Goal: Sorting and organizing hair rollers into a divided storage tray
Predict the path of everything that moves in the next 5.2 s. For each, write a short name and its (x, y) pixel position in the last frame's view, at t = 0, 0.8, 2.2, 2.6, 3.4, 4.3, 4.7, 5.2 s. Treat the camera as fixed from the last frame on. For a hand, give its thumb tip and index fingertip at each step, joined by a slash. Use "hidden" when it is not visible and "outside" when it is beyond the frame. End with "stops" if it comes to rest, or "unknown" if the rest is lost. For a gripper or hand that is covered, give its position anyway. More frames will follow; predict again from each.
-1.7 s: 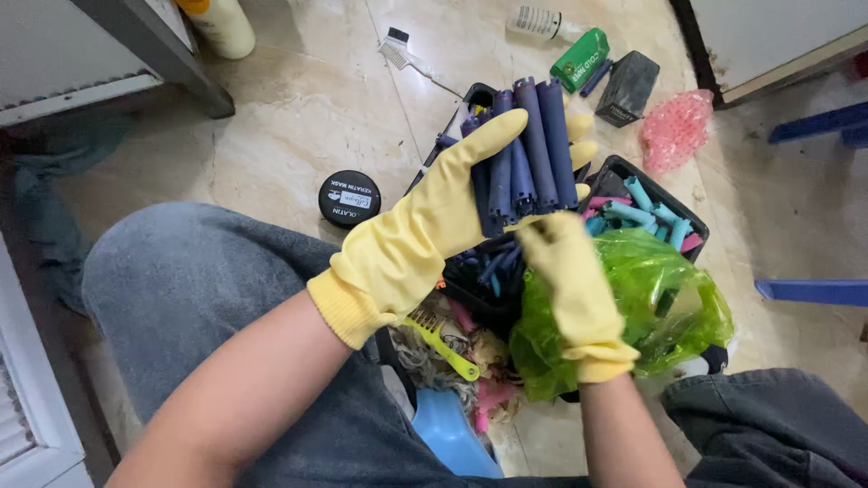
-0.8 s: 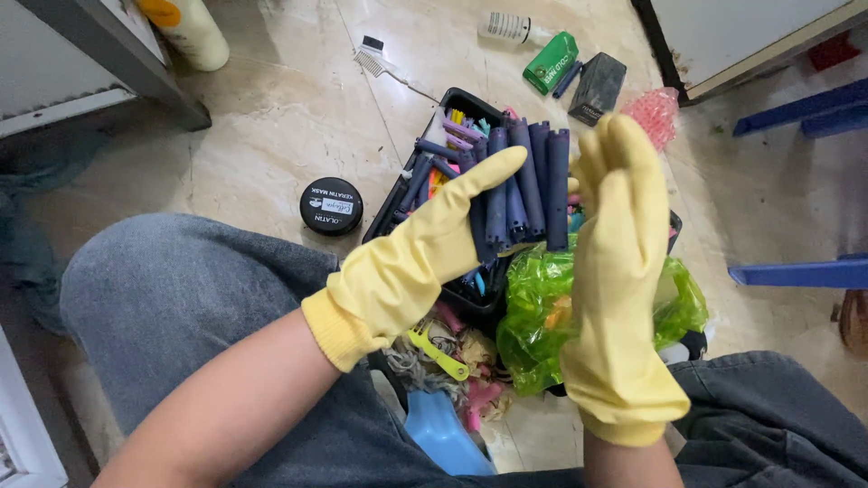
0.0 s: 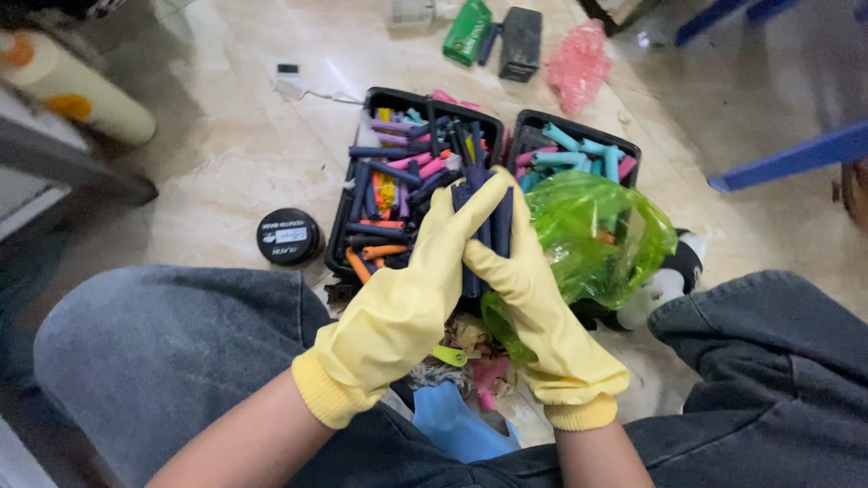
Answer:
bunch of navy hair rollers: (484, 217) (649, 277) (590, 261) (548, 233) (524, 228) stops
green plastic bag: (586, 247) (586, 247) (593, 246) (572, 237) (592, 238) (534, 230) stops
left hand: (511, 192)/(489, 185) (630, 296)/(651, 255) (500, 230)/(533, 172) (502, 228)/(540, 165) (483, 224)/(526, 166) (443, 206)/(439, 195) (376, 208)/(380, 194) (327, 207)/(337, 183)
right hand: (464, 239)/(503, 168) (672, 278)/(644, 248) (610, 260)/(595, 234) (535, 234)/(546, 211) (603, 246)/(592, 205) (455, 131)/(451, 127) (391, 182)/(400, 174) (360, 172)/(359, 168)

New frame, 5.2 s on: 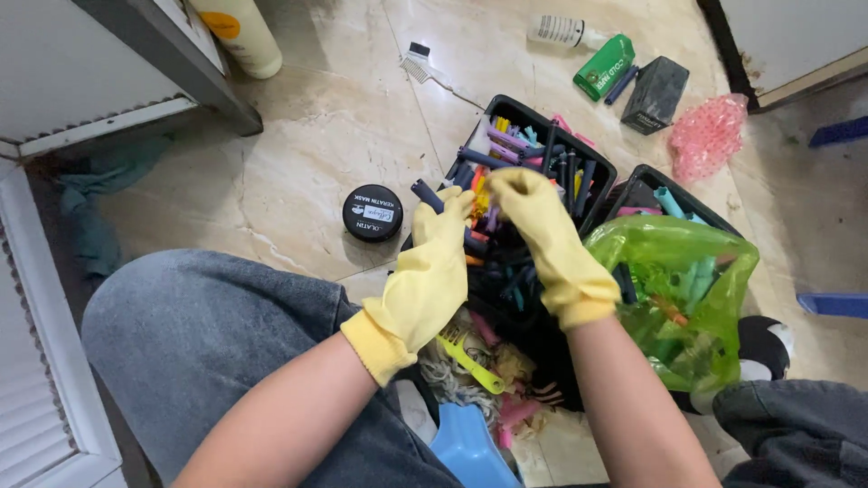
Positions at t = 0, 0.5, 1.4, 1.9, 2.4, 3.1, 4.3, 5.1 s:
bunch of navy hair rollers: (441, 210) (446, 195) (473, 198) (504, 216) (643, 234) (564, 171) (573, 207) (543, 185)
left hand: (458, 212)/(472, 191) (468, 211)/(469, 177) (488, 197)/(492, 187) (524, 181)/(535, 182) (678, 226)/(683, 197) (603, 133)/(604, 113) (585, 139)/(630, 148) (582, 165)/(589, 142)
right hand: (493, 185)/(487, 179) (487, 171)/(495, 163) (522, 177)/(519, 158) (560, 162)/(564, 142) (742, 262)/(752, 252) (732, 260)/(693, 215) (651, 240)/(690, 214) (602, 247)/(600, 228)

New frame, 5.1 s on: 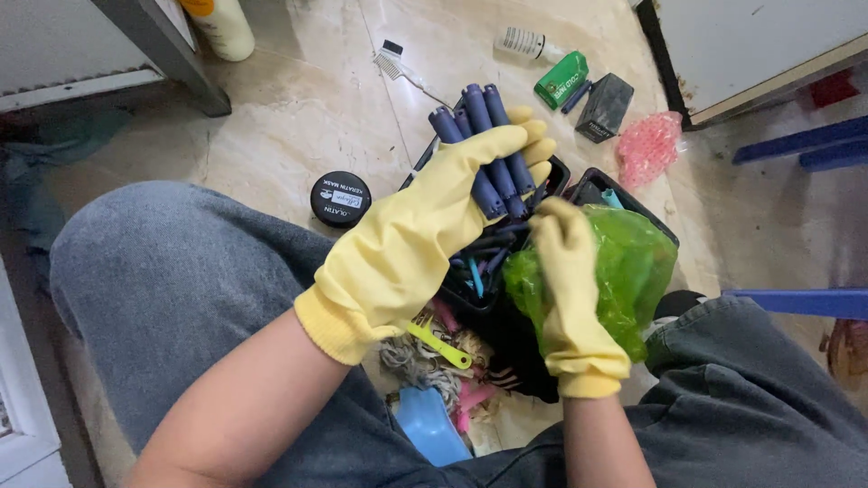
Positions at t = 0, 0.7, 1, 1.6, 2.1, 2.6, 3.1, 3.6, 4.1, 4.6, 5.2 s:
bunch of navy hair rollers: (486, 152) (485, 146) (495, 159) (471, 130) (460, 114) (478, 135) (527, 174) (599, 221) (659, 314) (749, 354) (594, 265)
green plastic bag: (597, 278) (597, 278) (597, 278) (597, 278) (597, 278) (597, 278) (597, 278) (597, 278) (597, 278) (608, 294) (602, 289)
left hand: (518, 133)/(525, 115) (516, 127)/(530, 109) (528, 138)/(541, 124) (503, 107)/(517, 101) (493, 93)/(510, 74) (478, 75)/(507, 91) (593, 176)/(579, 159) (542, 248)/(588, 210) (619, 348)/(666, 317) (575, 289)/(620, 274) (528, 307)/(544, 301)
right hand: (542, 220)/(541, 205) (502, 264)/(487, 252) (595, 115)/(598, 102) (603, 75)/(582, 64) (444, 224)/(454, 220) (573, 125)/(593, 103) (596, 159)/(631, 122) (579, 231)/(582, 193) (602, 308)/(621, 274) (743, 339)/(739, 324) (603, 287)/(622, 253)

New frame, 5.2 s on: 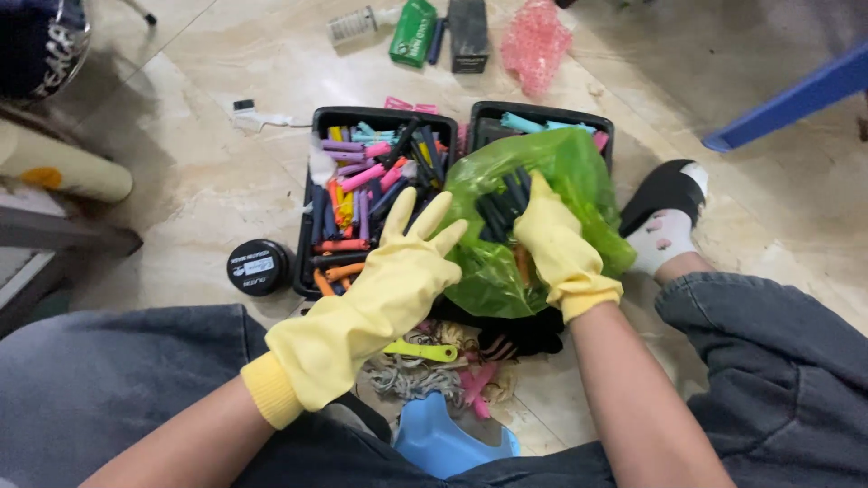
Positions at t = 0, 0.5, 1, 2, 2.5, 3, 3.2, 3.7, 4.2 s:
bunch of navy hair rollers: hidden hidden hidden hidden (338, 228) (342, 199) (347, 209) (314, 199) (334, 207)
green plastic bag: (532, 220) (526, 209) (450, 225) (466, 228) stops
white paper scrap: hidden hidden hidden hidden (330, 206) (368, 192) (383, 184) (396, 207) (388, 194)
left hand: (432, 288)/(449, 273) (444, 295)/(450, 294) (444, 323)/(460, 321) (322, 255)/(334, 264) (361, 243)/(340, 238) (352, 212)/(358, 192) (347, 211)/(360, 189) (341, 208)/(335, 178) (341, 231)/(339, 199)
right hand: (520, 222)/(529, 175) (498, 215)/(515, 183) (340, 181)/(345, 187) (297, 221)/(317, 180) (315, 202)/(326, 190) (351, 185)/(341, 195) (354, 188)/(331, 208) (431, 179)/(422, 169) (427, 172)/(411, 152)

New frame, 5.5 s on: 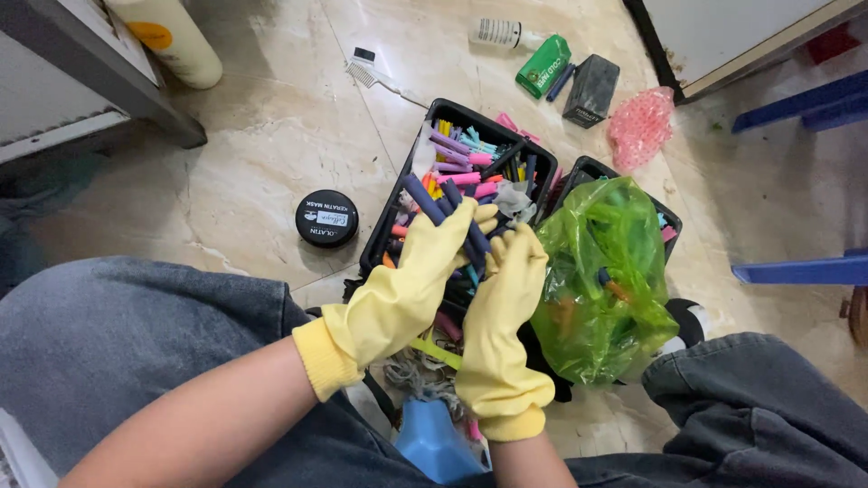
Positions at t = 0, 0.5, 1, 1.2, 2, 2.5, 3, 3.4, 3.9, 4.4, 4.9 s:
bunch of navy hair rollers: (450, 221) (405, 149) (394, 109) (403, 107) (442, 147) (398, 127) (396, 135) (422, 147) (426, 159) (370, 143) (379, 142)
black hair roller: (502, 161) (504, 154) (529, 130) (523, 130) (484, 126) (431, 129) (416, 144) (443, 159) (444, 162) hidden hidden
black hair roller: hidden hidden hidden hidden hidden hidden (486, 156) (466, 139) (463, 184) (488, 219) (494, 205)
left hand: (481, 209)/(480, 210) (439, 142)/(440, 142) (427, 123)/(438, 108) (422, 152)/(446, 117) (473, 144)/(483, 145) (431, 106)/(457, 104) (441, 122)/(449, 124) (462, 149)/(462, 141) (463, 154)/(460, 153) (402, 126)/(424, 129) (417, 123)/(425, 120)
right hand: (509, 233)/(516, 221) (524, 160)/(527, 147) (520, 141)/(510, 130) (518, 172)/(501, 162) (476, 131)/(485, 125) (491, 189)/(478, 181) (474, 174)/(481, 159) (466, 173)/(462, 145) (435, 201)/(449, 188) (489, 233)/(496, 224) (469, 259)/(458, 250)

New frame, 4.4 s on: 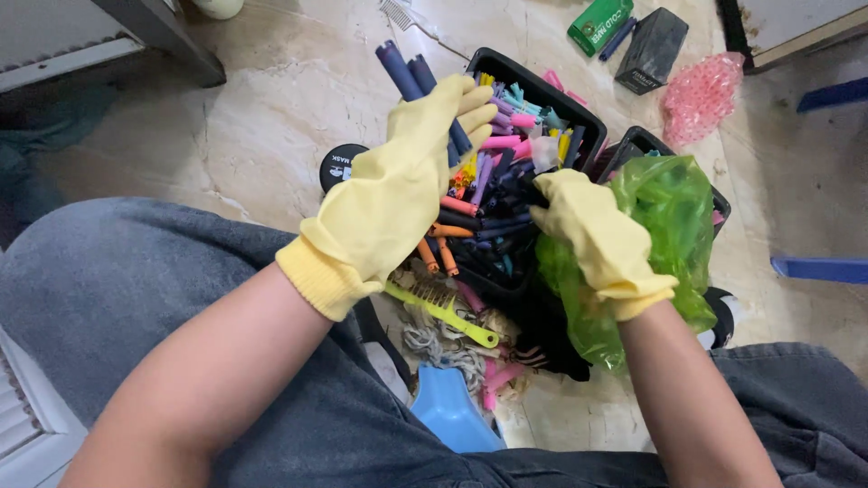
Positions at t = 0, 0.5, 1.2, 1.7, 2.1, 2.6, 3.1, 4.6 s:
bunch of navy hair rollers: (426, 102) (433, 100) (493, 132) (526, 144) (536, 149) (516, 106) (501, 101) (491, 53)
left hand: (469, 84)/(486, 88) (482, 80)/(489, 77) (534, 140)/(543, 110) (569, 138)/(560, 127) (570, 168)/(576, 158) (555, 104)/(571, 92) (542, 95)/(560, 83) (544, 42)/(566, 66)
right hand: (534, 210)/(542, 200) (507, 236)/(495, 225) (520, 198)/(522, 187) (554, 158)/(564, 119) (608, 142)/(584, 99) (531, 211)/(519, 204) (513, 195)/(503, 176) (492, 172)/(491, 183)

